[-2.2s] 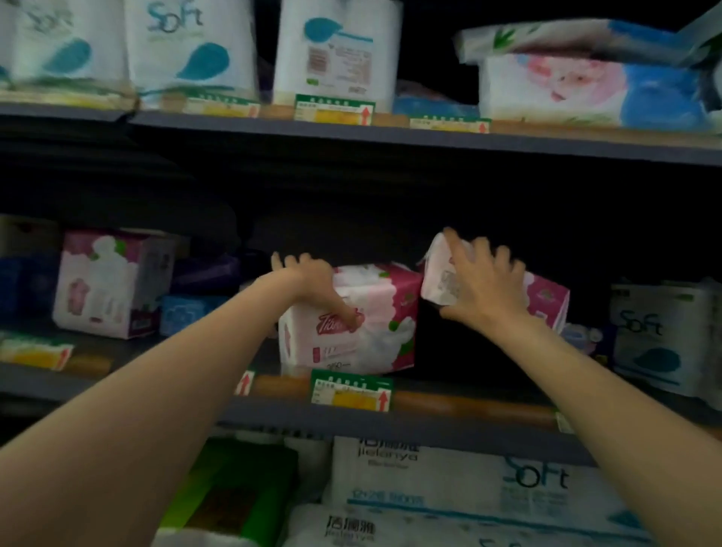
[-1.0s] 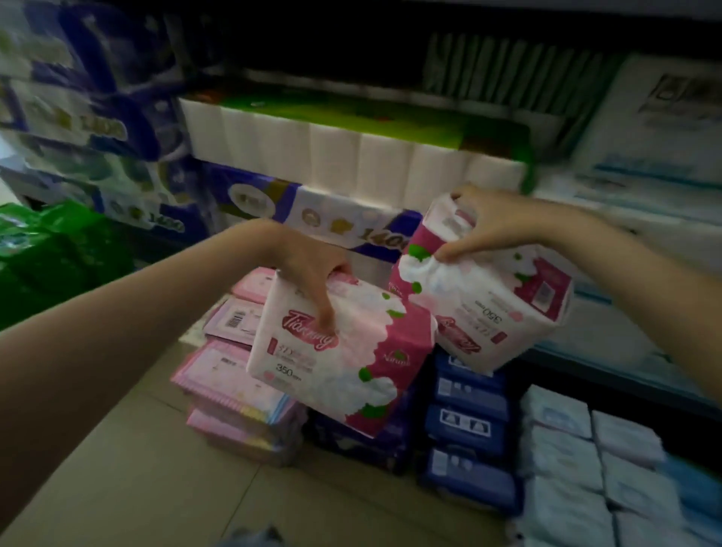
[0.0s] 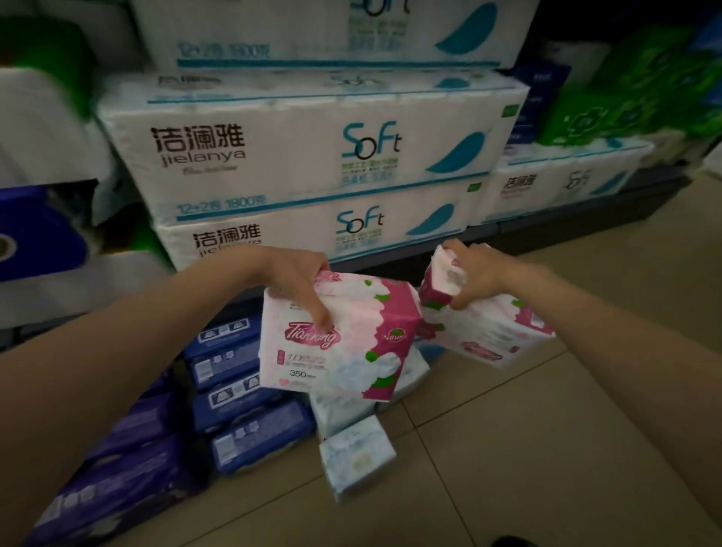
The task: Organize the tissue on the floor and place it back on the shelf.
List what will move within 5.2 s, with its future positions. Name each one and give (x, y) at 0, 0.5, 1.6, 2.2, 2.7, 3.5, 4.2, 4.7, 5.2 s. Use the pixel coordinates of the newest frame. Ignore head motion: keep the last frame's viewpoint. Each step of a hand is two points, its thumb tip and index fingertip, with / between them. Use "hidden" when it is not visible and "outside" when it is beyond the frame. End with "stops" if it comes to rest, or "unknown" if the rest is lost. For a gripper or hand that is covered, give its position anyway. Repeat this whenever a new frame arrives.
pink and white sanitary pad pack: (338, 335) (408, 324) (509, 355) hidden hidden hidden hidden (424, 355) hidden
pink and white sanitary pad pack: (485, 312) (512, 320) (480, 307) (480, 307) (480, 307) (480, 307) (480, 307) (480, 307) hidden
purple sanitary pad pack: outside outside outside outside outside outside hidden (20, 208) outside
left hand: (330, 329)/(333, 288) (415, 314)/(406, 279) (467, 308)/(466, 283) outside outside outside unknown
right hand: (449, 308)/(443, 244) (506, 332)/(473, 286) (531, 343)/(509, 301) outside outside outside unknown

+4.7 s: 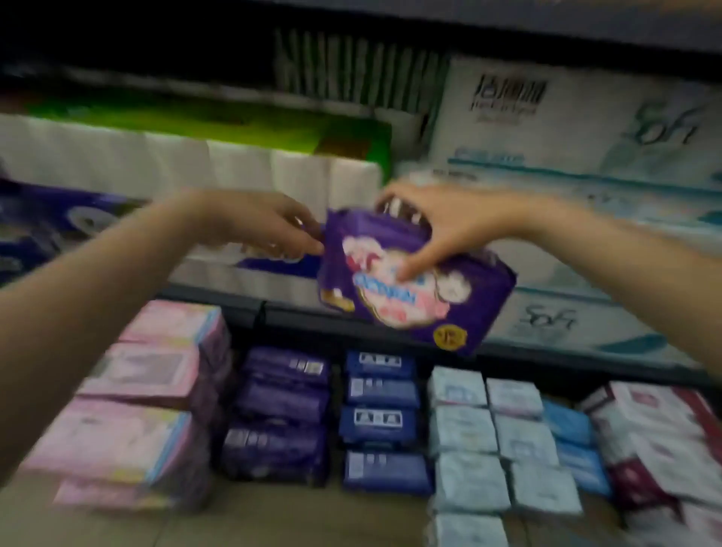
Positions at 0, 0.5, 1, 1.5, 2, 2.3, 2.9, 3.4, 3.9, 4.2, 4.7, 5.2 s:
purple sanitary pad pack: (412, 280) (273, 499) (265, 484) stops
pink and white sanitary pad pack: outside outside outside outside outside outside outside outside outside outside outside (63, 307)
small light blue pad pack: outside outside outside outside outside outside outside outside outside outside outside (193, 255)
left hand: (331, 263)/(323, 247) (208, 386)/(205, 377) (144, 211)/(161, 200) outside outside outside outside outside outside outside unknown
right hand: (391, 277)/(373, 214) (255, 513)/(247, 447) (187, 258)/(188, 229) outside outside outside outside outside outside outside outside (146, 240)/(164, 222)

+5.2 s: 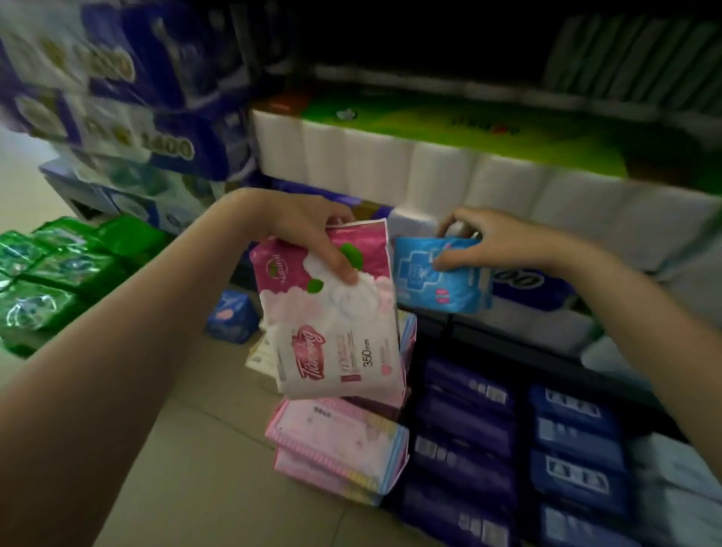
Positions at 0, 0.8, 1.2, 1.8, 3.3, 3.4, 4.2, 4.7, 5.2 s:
pink and white sanitary pad pack: (333, 312) (375, 342) (544, 436) (641, 500) outside outside outside hidden hidden
small light blue pad pack: (442, 274) (493, 326) (658, 545) outside outside outside outside hidden hidden
left hand: (355, 282)/(358, 244) (383, 318)/(386, 271) (580, 410)/(585, 367) (681, 490)/(672, 413) outside outside outside outside outside
right hand: (426, 262)/(433, 240) (490, 318)/(510, 281) outside/(660, 505) outside outside outside outside outside outside

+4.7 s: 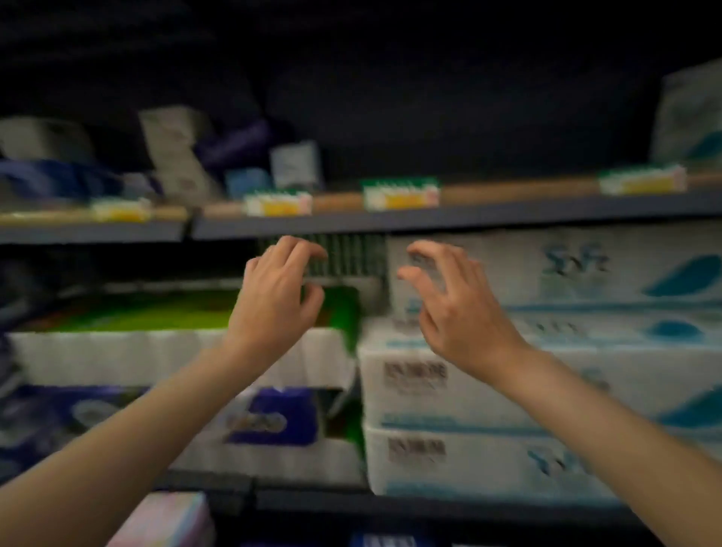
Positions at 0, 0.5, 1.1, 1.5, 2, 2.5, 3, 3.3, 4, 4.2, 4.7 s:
purple sanitary pad pack: (237, 147) (237, 147) (230, 153) (196, 145) (191, 194) (208, 203) (187, 179) (120, 164) outside outside (113, 545)
small white cotton pad pack: (296, 166) (296, 166) (296, 166) (296, 166) (296, 166) (292, 174) (260, 151) (215, 113) (94, 464) (142, 480) (177, 459)
left hand: (313, 288)/(319, 263) (66, 182)/(71, 157) (120, 177)/(117, 157) (162, 162)/(144, 112) (180, 177)/(173, 187) (194, 187)/(179, 185) (178, 178)/(176, 148) (115, 173)/(106, 131) outside/(58, 500) outside/(74, 514) (96, 533)/(127, 492)
right hand: (428, 303)/(404, 273) (225, 167)/(214, 141) (261, 169)/(233, 130) (241, 169)/(216, 137) (262, 165)/(258, 142) (289, 186)/(277, 133) (248, 160)/(258, 129) (208, 126)/(231, 76) (69, 474)/(104, 420) (127, 493)/(135, 438) (162, 478)/(179, 415)

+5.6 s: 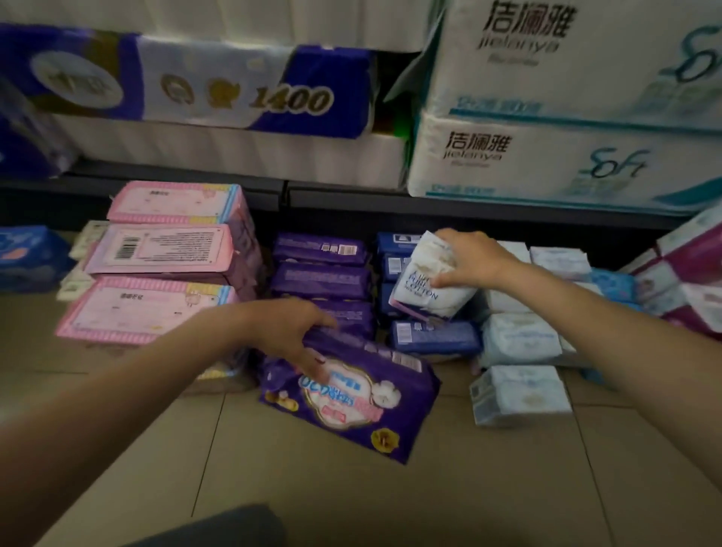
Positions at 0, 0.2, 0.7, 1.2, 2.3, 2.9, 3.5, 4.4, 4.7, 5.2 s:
purple sanitary pad pack: (350, 391) (329, 411) (295, 409) stops
small white cotton pad pack: (432, 280) (463, 289) (523, 293) (623, 410) hidden hidden hidden hidden hidden hidden
left hand: (330, 377)/(341, 336) (316, 413)/(318, 360) (368, 338)/(377, 317) (502, 352)/(504, 333) outside unknown
right hand: (425, 288)/(431, 240) (461, 297)/(466, 246) (522, 301)/(522, 239) (629, 422)/(603, 359) outside outside outside outside outside outside

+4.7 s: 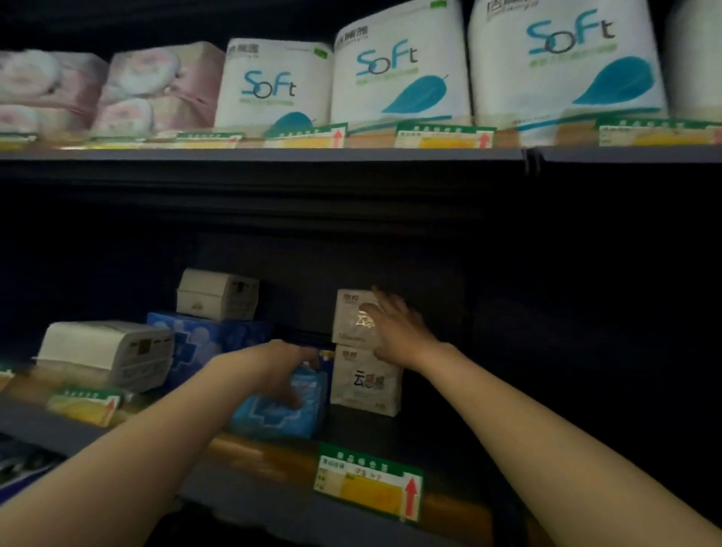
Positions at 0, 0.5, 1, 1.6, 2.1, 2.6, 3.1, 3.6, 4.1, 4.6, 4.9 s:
small light blue pad pack: (282, 404) (292, 404) (273, 309) outside hidden hidden hidden hidden hidden hidden hidden
cream cotton pad pack: (363, 318) (364, 315) (347, 257) outside outside hidden hidden hidden hidden hidden hidden
left hand: (297, 403)/(318, 362) (302, 405)/(325, 359) (294, 301)/(263, 261) unknown
right hand: (378, 343)/(360, 296) (364, 341)/(368, 283) (338, 283)/(382, 231) outside outside unknown

